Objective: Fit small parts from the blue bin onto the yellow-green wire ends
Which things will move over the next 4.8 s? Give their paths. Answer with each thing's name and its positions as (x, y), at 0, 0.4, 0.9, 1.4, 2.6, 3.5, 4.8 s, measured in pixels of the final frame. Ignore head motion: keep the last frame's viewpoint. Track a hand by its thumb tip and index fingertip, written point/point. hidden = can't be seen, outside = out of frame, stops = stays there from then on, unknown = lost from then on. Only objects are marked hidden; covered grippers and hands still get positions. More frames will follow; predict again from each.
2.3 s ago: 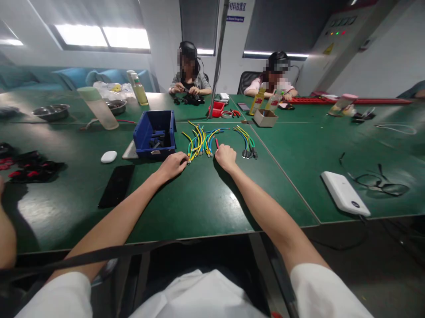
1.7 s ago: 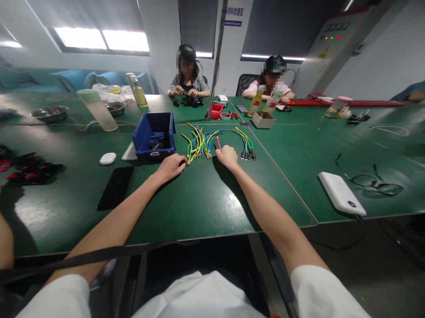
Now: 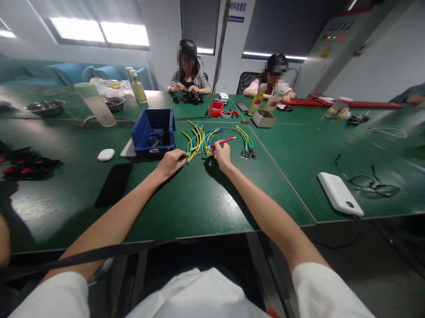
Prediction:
red wire with metal terminal: (222, 142) (221, 142) (215, 148) (214, 149) (207, 152) stops
right hand: (215, 144)/(215, 146) (211, 142)/(213, 145) (205, 148)/(206, 150) (201, 150)/(206, 151) (197, 153)/(198, 155) stops

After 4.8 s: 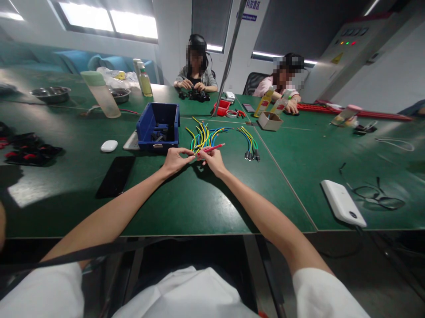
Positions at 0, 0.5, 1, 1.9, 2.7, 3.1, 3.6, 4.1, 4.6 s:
small dark terminal sleeve: hidden (187, 159) (193, 155) (193, 155) (193, 154) (192, 154) (195, 152) stops

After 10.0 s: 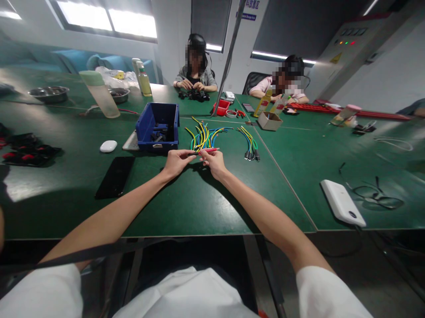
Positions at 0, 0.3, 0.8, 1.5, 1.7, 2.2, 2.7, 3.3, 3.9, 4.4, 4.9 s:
left hand: (198, 157)/(196, 153) (198, 156)/(195, 151) (197, 156)/(195, 152) (198, 158)/(196, 153) (198, 157)/(196, 152) (198, 157)/(196, 152) (194, 154)/(197, 152) (194, 154)/(196, 153) (198, 160)/(201, 157) (199, 162)/(200, 161) (200, 159)/(198, 160)

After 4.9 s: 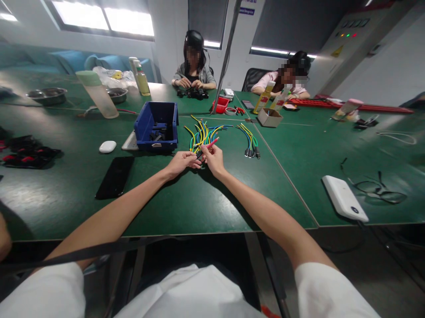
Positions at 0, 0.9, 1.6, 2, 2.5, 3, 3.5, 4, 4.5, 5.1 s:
red wire with metal terminal: (210, 145) (204, 148) (205, 148) (203, 147) (205, 146) (221, 142) (222, 142) (238, 139) (248, 138) (252, 141)
left hand: (199, 158)/(198, 159) (199, 158)/(201, 162) (201, 160)/(199, 162) (201, 162)/(197, 161) (197, 160)/(198, 160) (192, 158)/(192, 148) (192, 159)/(193, 156) stops
right hand: (202, 145)/(203, 149) (198, 148)/(197, 145) (200, 148)/(200, 142) (199, 149)/(198, 144) (203, 148)/(201, 144) (218, 146)/(221, 136) (221, 147)/(222, 136) (237, 140)/(239, 131) (247, 140)/(250, 135) (251, 142)/(253, 143)

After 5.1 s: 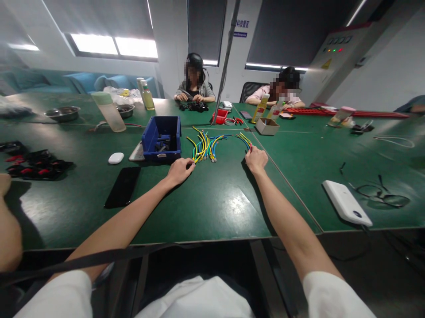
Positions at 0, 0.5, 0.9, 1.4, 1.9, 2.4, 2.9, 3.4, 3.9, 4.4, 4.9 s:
left hand: (194, 166)/(194, 164) (194, 166)/(194, 165) (194, 166)/(194, 165) (194, 165)/(194, 164) (194, 165)/(194, 164) (195, 165)/(195, 164) (195, 164)/(195, 163) (194, 161)/(194, 160) (194, 161)/(196, 161) (196, 161)/(197, 161) (194, 157)/(194, 155)
right hand: (251, 150)/(252, 150) (252, 150)/(253, 153) (251, 152)/(253, 154) (250, 151)/(252, 152) (230, 152)/(232, 147) (207, 153)/(211, 151) (209, 155)/(210, 150) (207, 156)/(206, 154) (204, 156)/(203, 153) (202, 157)/(200, 150) (202, 158)/(200, 150)

